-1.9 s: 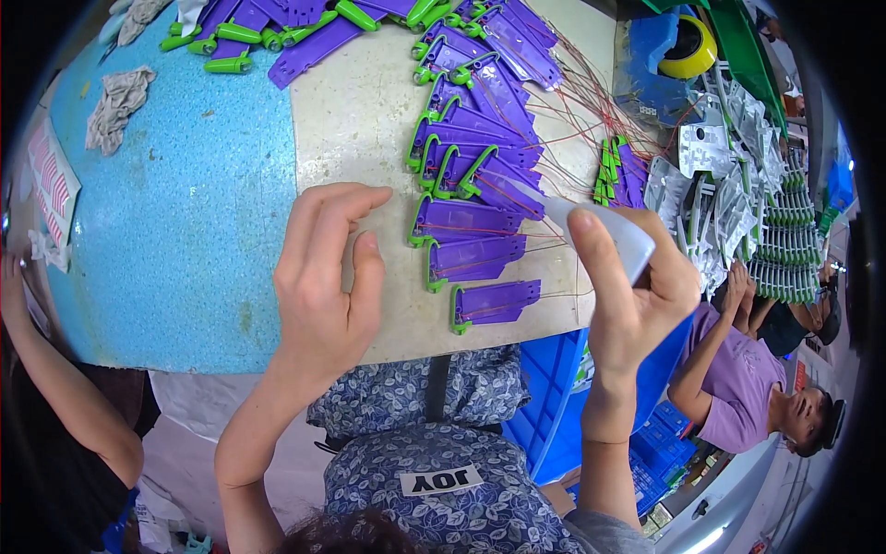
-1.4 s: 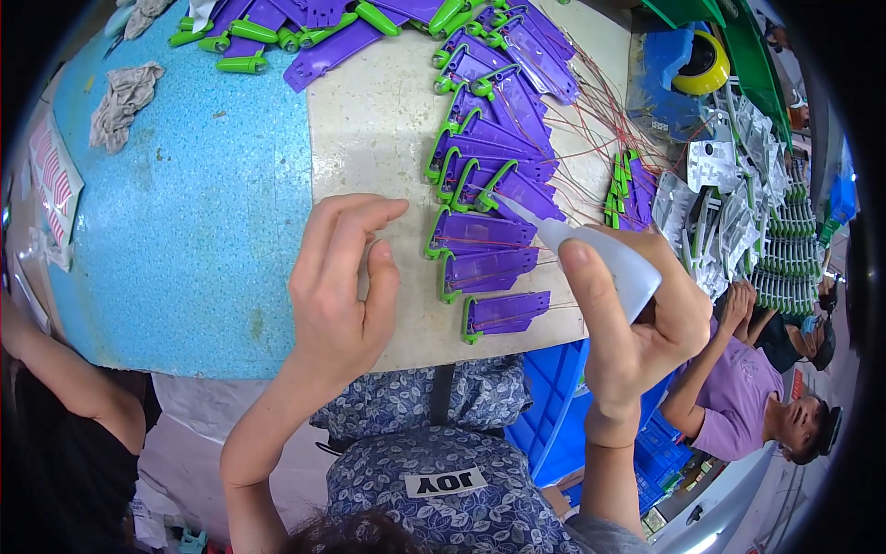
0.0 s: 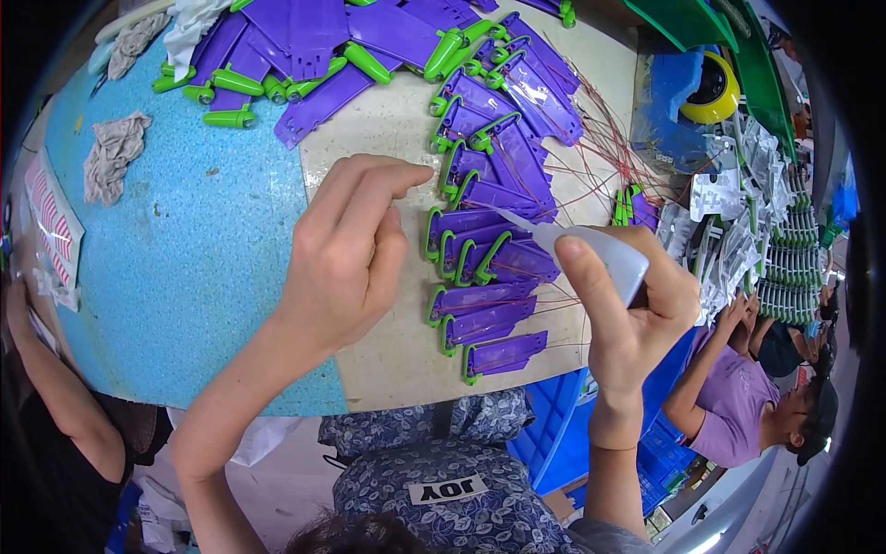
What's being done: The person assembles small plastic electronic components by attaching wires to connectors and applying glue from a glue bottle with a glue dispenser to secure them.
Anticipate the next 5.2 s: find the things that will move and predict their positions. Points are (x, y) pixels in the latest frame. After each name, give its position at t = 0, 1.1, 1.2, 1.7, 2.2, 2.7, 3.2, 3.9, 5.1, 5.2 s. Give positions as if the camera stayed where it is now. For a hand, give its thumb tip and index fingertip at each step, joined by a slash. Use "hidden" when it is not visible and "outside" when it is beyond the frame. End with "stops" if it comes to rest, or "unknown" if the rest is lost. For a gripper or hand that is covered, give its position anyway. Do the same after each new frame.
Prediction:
white glue bottle with nozzle: (598, 260) (637, 173) (656, 181) (596, 144) (588, 102) (650, 100) (643, 67) (630, 36) (630, 78) (639, 67)
left hand: (380, 219)/(415, 179) (372, 210)/(415, 179) (372, 212)/(414, 180) (376, 225)/(417, 179) (375, 230)/(413, 184) (419, 161)/(458, 113) (437, 121)/(465, 75) (436, 93)/(477, 56) (389, 115)/(410, 69) (473, 259)/(502, 211)
right hand: (558, 242)/(577, 241) (594, 167)/(615, 182) (606, 169)/(625, 185) (546, 142)/(568, 153) (546, 100)/(565, 121) (607, 97)/(621, 117) (608, 63)/(622, 98) (597, 30)/(612, 68) (612, 80)/(611, 61) (613, 62)/(626, 52)

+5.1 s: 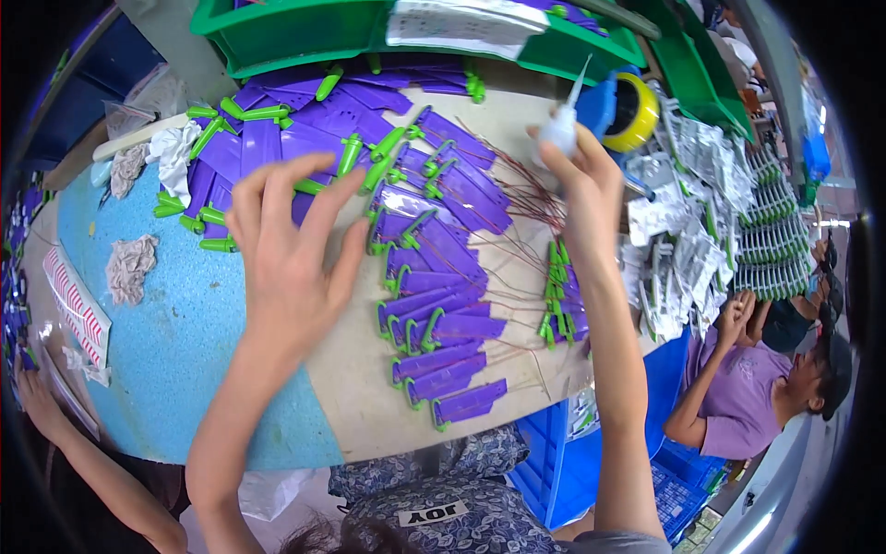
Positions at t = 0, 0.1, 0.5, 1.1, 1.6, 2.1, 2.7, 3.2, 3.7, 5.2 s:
white glue bottle with nozzle: (558, 134) (572, 116) (549, 111) stops
purple wing half with wires: (468, 403) (468, 403) (468, 403) (468, 403) (465, 408) (492, 415) (475, 428) (430, 447) (454, 456) hidden
purple wing cover with green tip: hidden hidden hidden (577, 394) (464, 392) (492, 403) (469, 412) (424, 440) (451, 448) hidden
purple wing half with wires: (446, 378) (446, 378) (446, 378) (446, 378) (446, 378) (446, 378) (446, 378) (446, 378) (446, 378) (485, 434)
purple wing cover with green tip: hidden hidden (623, 318) (623, 318) (623, 318) (623, 318) (623, 318) (608, 331) (493, 375) (485, 428)
left hand: (348, 224)/(356, 187) (413, 336)/(425, 301) outside (427, 426)/(426, 414) (431, 432)/(449, 404) (471, 424)/(467, 406) (479, 417)/(479, 403) (426, 451)/(423, 444) (438, 457)/(427, 456) (489, 432)/(488, 399)
right hand: (544, 139)/(546, 117) (551, 116)/(563, 100) (615, 279)/(621, 260) (573, 399)/(570, 392) (464, 402)/(459, 385) (487, 403)/(503, 383) (495, 478)/(496, 470) (597, 348)/(618, 333) (485, 367)/(495, 343) (514, 414)/(520, 403)

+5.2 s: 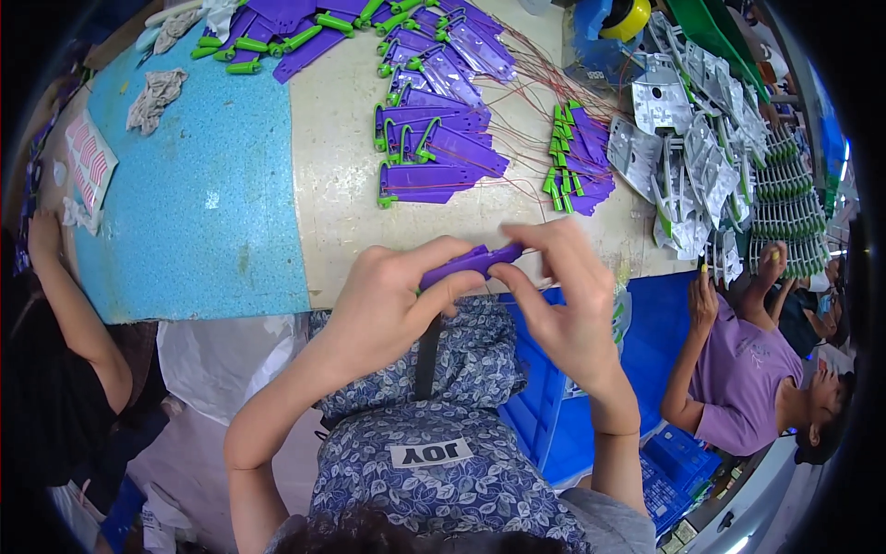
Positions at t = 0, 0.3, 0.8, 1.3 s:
purple wing half with wires: (468, 269) (442, 280) (375, 267) (425, 295)
purple wing cover with green tip: (468, 262) (446, 270) (384, 260) (432, 290)
purple wing half with wires: (426, 181) (426, 181) (441, 228) (438, 229)
purple wing cover with green tip: (586, 201) (586, 201) (579, 214) (575, 230)
left hand: (474, 282)/(475, 251) (457, 260)/(463, 273) (381, 271)/(379, 256) (420, 303)/(423, 285)
right hand: (505, 263)/(510, 237) (517, 289)/(518, 284) (584, 233)/(593, 209) (596, 223)/(603, 202)

